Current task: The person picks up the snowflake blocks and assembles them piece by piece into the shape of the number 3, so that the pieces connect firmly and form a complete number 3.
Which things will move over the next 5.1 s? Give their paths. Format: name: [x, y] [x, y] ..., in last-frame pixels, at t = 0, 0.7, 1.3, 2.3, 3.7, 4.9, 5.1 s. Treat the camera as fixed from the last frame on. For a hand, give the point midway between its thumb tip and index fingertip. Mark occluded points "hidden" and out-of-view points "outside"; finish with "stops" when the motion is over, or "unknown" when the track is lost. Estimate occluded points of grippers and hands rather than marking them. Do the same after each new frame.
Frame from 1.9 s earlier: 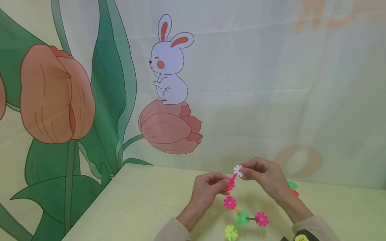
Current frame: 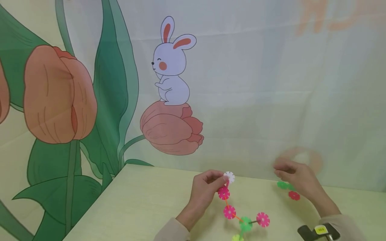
green snowflake block: [282, 185] [280, 183] [280, 179] [242, 174] [237, 177] [230, 175] [230, 175]
right hand: [268, 166] [271, 179] [270, 176] [241, 170] [237, 173] [273, 170] [282, 177]

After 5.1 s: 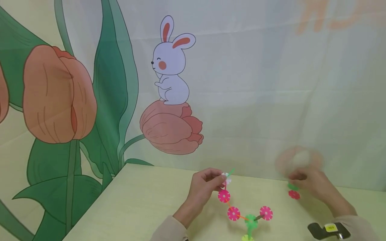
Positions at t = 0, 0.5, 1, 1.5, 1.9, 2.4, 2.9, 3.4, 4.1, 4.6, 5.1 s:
multicolored snowflake block assembly: [233, 214] [233, 214] [233, 214] [234, 213] [235, 214] [236, 216] [236, 216] [234, 217] [237, 220] [244, 227] [243, 227]
white snowflake block: [226, 179] [226, 178] [226, 178] [227, 178] [228, 179] [229, 180] [229, 180] [229, 181] [226, 186] [225, 195] [224, 195]
green snowflake block: [230, 174] [230, 173] [230, 173] [231, 173] [232, 174] [234, 175] [234, 175] [233, 177] [230, 180] [228, 187] [227, 187]
pink snowflake block: [294, 195] [292, 193] [292, 193] [274, 175] [254, 165] [242, 167] [240, 168] [240, 171] [236, 172] [231, 179] [230, 179]
right hand: [281, 176] [284, 187] [284, 185] [269, 170] [252, 160] [241, 161] [239, 163] [238, 165] [234, 167] [239, 165] [280, 165]

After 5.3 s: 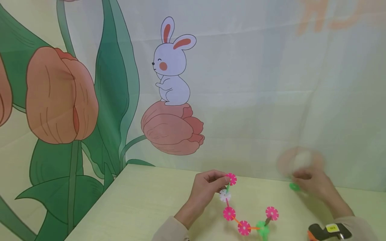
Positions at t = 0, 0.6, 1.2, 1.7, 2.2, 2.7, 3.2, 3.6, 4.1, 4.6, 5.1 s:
multicolored snowflake block assembly: [244, 228] [244, 229] [244, 228] [245, 228] [245, 228] [245, 229] [245, 229] [245, 230] [244, 229] [244, 226] [243, 218]
white snowflake block: [225, 195] [224, 196] [225, 196] [225, 195] [225, 195] [225, 196] [225, 197] [225, 197] [225, 196] [225, 193] [228, 185]
green snowflake block: [228, 187] [228, 188] [228, 188] [228, 187] [228, 188] [228, 188] [228, 188] [227, 189] [227, 188] [228, 185] [231, 178]
pink snowflake block: [231, 179] [232, 179] [231, 179] [231, 179] [232, 179] [232, 179] [232, 180] [231, 180] [231, 179] [231, 177] [235, 171]
green snowflake block: [294, 187] [293, 186] [282, 176] [252, 171] [241, 175] [240, 176] [238, 177] [238, 177] [238, 177] [238, 175] [243, 169]
right hand: [286, 172] [284, 181] [278, 170] [250, 167] [240, 172] [238, 172] [237, 173] [236, 174] [236, 173] [237, 170] [241, 166]

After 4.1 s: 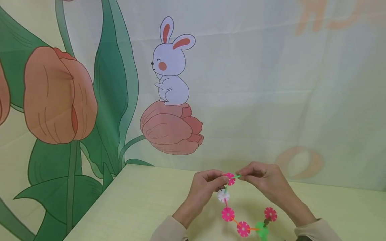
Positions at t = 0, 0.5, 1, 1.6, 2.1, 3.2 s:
multicolored snowflake block assembly: [243, 229] [242, 225] [242, 217] [238, 216] [219, 213] [213, 203]
white snowflake block: [224, 195] [224, 192] [227, 185] [225, 183] hidden hidden
green snowflake block: [226, 187] [227, 185] [230, 178] [229, 176] [224, 171] [214, 163]
pink snowflake block: [230, 179] [230, 176] [234, 170] [233, 169] [229, 167] [219, 158]
green snowflake block: [236, 177] [237, 174] [241, 168] [241, 168] [236, 168] [227, 159]
left hand: [226, 173] [226, 171] [225, 171] [226, 173] [220, 168] [212, 161]
right hand: [235, 173] [236, 170] [240, 165] [240, 165] [245, 180] unknown

